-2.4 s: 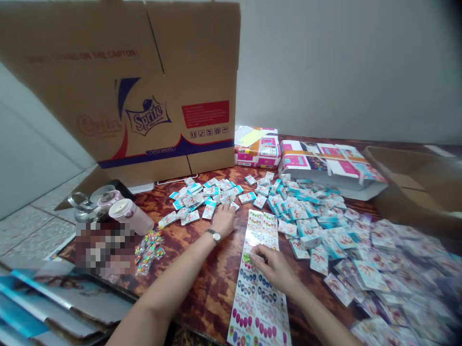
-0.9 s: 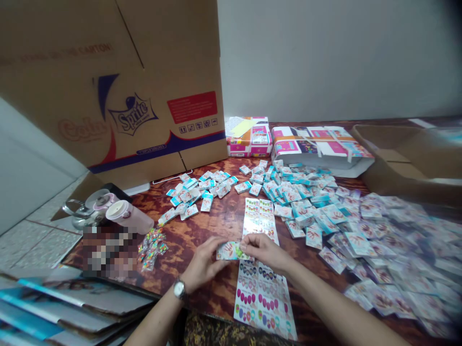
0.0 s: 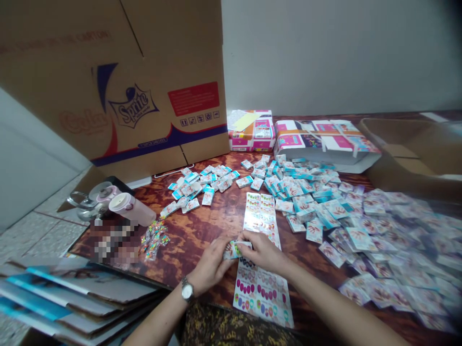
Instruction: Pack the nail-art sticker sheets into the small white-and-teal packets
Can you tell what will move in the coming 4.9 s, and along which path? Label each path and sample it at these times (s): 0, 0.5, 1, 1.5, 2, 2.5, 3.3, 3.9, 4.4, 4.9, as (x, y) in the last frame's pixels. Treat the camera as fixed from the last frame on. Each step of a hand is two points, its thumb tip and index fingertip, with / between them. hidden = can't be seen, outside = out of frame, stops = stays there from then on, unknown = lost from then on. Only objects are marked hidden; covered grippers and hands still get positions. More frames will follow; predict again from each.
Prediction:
left hand: (231, 260)/(235, 240) (235, 262)/(234, 243) (233, 261)/(233, 241) (230, 257)/(235, 238) (228, 257)/(230, 234) (231, 256)/(235, 235) (231, 255)/(236, 236) (230, 256)/(233, 237) (229, 256)/(227, 234) (228, 258)/(228, 235)
right hand: (240, 243)/(242, 249) (238, 250)/(240, 252) (239, 244)/(241, 249) (240, 244)/(241, 248) (244, 247)/(237, 245) (238, 246)/(237, 249) (240, 245)/(235, 239) (239, 245)/(231, 242) stops

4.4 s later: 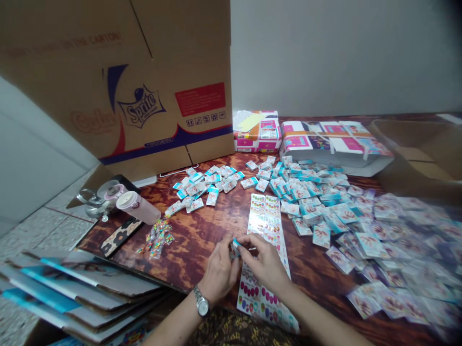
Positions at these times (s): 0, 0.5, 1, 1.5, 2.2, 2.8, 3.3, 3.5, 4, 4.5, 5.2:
right hand: (243, 247)/(237, 245) (240, 249)/(236, 246) (241, 246)/(237, 246) (241, 245)/(234, 247) (240, 251)/(230, 242) (241, 251)/(233, 242) (240, 254)/(234, 242) (238, 256)/(233, 243) (240, 250)/(235, 243) stops

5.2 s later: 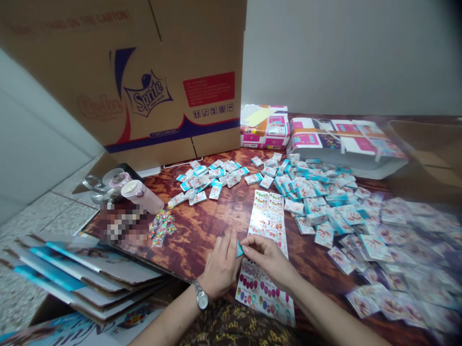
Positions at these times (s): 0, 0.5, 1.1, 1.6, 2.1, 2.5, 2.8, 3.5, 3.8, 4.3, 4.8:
nail sticker sheet: hidden hidden hidden hidden hidden hidden hidden (259, 233) (259, 233) (249, 237) (244, 246)
pile of colorful bead bags: (162, 227) (162, 227) (162, 227) (162, 227) (162, 227) (160, 222) (186, 225) (180, 240) (181, 239) (177, 234) (177, 234)
left hand: (239, 256)/(236, 230) (238, 261)/(241, 236) (237, 258)/(237, 232) (235, 254)/(234, 228) (215, 237)/(209, 219) (166, 217)/(155, 214) (192, 226)/(180, 214) (218, 237)/(216, 220) (219, 233)/(217, 220) (247, 245)/(247, 226) (245, 237)/(244, 233)
right hand: (243, 246)/(240, 246) (242, 256)/(237, 242) (240, 249)/(236, 240) (239, 247)/(232, 234) unknown

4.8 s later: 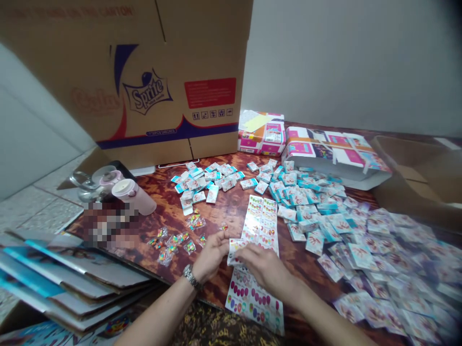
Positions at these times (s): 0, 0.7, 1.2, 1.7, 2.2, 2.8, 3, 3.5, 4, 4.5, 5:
white-and-teal packet: (212, 194) (212, 194) (212, 194) (212, 194) (212, 194) (212, 194) (213, 190) (231, 224) (234, 223) (236, 220) (226, 219)
nail sticker sheet: (237, 252) (229, 256) (221, 252) (234, 238) (238, 237) (239, 237) (239, 235) (247, 226) (250, 228) (251, 227) (261, 222)
small bag of colorful beads: (224, 228) (224, 228) (224, 228) (223, 228) (234, 240) (237, 235) (238, 233) (242, 228) (246, 229) (247, 227) (257, 225)
left hand: (238, 243)/(238, 239) (227, 257)/(226, 248) (223, 252)/(218, 242) (221, 228)/(222, 227) (230, 235)/(228, 236) (224, 209)/(222, 206) (219, 200)/(216, 193) (231, 231)/(232, 212) (231, 233)/(222, 217) (230, 231)/(224, 216) (217, 221)/(215, 218)
right hand: (242, 260)/(235, 261) (236, 269)/(228, 263) (229, 263)/(221, 259) (240, 236)/(242, 242) (244, 232)/(246, 238) (240, 234)/(246, 238) (241, 232)/(247, 237) (247, 224)/(248, 227) (251, 226)/(248, 228) (252, 226)/(249, 224) (260, 224)/(261, 229)

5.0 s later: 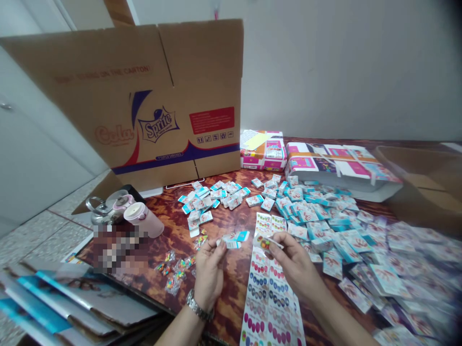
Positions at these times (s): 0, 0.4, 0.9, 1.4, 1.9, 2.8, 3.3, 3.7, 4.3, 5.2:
white-and-teal packet: (234, 240) (234, 248) (237, 250) (244, 260) (248, 265) (250, 263) (248, 265) (245, 268) (248, 265) (248, 271)
nail sticker sheet: (269, 242) (253, 246) (251, 245) (255, 254) hidden hidden hidden hidden hidden hidden
left hand: (225, 243)/(222, 240) (227, 247)/(228, 247) (230, 251)/(231, 251) (236, 255)/(239, 264) (244, 278)/(246, 253) (241, 280)/(247, 256) (242, 283)/(250, 260) (243, 281)/(242, 253) (241, 276)/(243, 251) (241, 277)/(242, 252)
right hand: (268, 245)/(270, 250) (263, 252)/(259, 253) (256, 251)/(253, 251) (253, 257)/(251, 259) (251, 262)/(248, 263) (258, 273)/(245, 263) (257, 269)/(249, 254) (251, 264)/(246, 259) (254, 269)/(250, 253) (252, 277)/(250, 263)

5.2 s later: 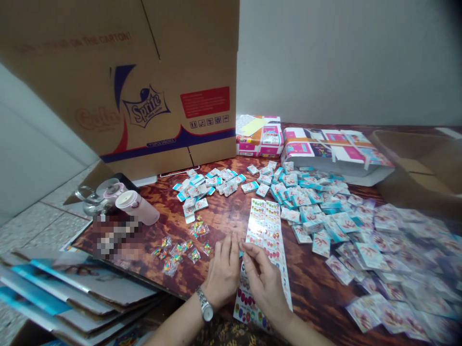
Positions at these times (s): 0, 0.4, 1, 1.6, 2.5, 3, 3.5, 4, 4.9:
white-and-teal packet: (240, 253) (261, 218) hidden hidden hidden hidden hidden hidden hidden
nail sticker sheet: hidden (259, 242) (259, 242) (264, 240) (252, 252) (239, 258) (241, 256) (233, 249) (242, 248)
small bag of colorful beads: (206, 249) (206, 249) (206, 249) (206, 249) (206, 249) (206, 249) (205, 246) (230, 256) hidden
left hand: (234, 259)/(236, 236) (246, 258)/(239, 231) (246, 276)/(249, 257) (260, 276)/(254, 240) (249, 252)/(254, 253) (241, 261)/(238, 253) (207, 246)/(206, 244) (228, 250)/(223, 253) (208, 205)/(212, 204)
right hand: (245, 258)/(243, 246) (269, 217)/(271, 211) (271, 262)/(265, 236) (276, 248)/(265, 244) (255, 253)/(249, 245) (253, 272)/(241, 264) (243, 255)/(242, 260) (234, 250)/(231, 253) (243, 245)/(244, 253)

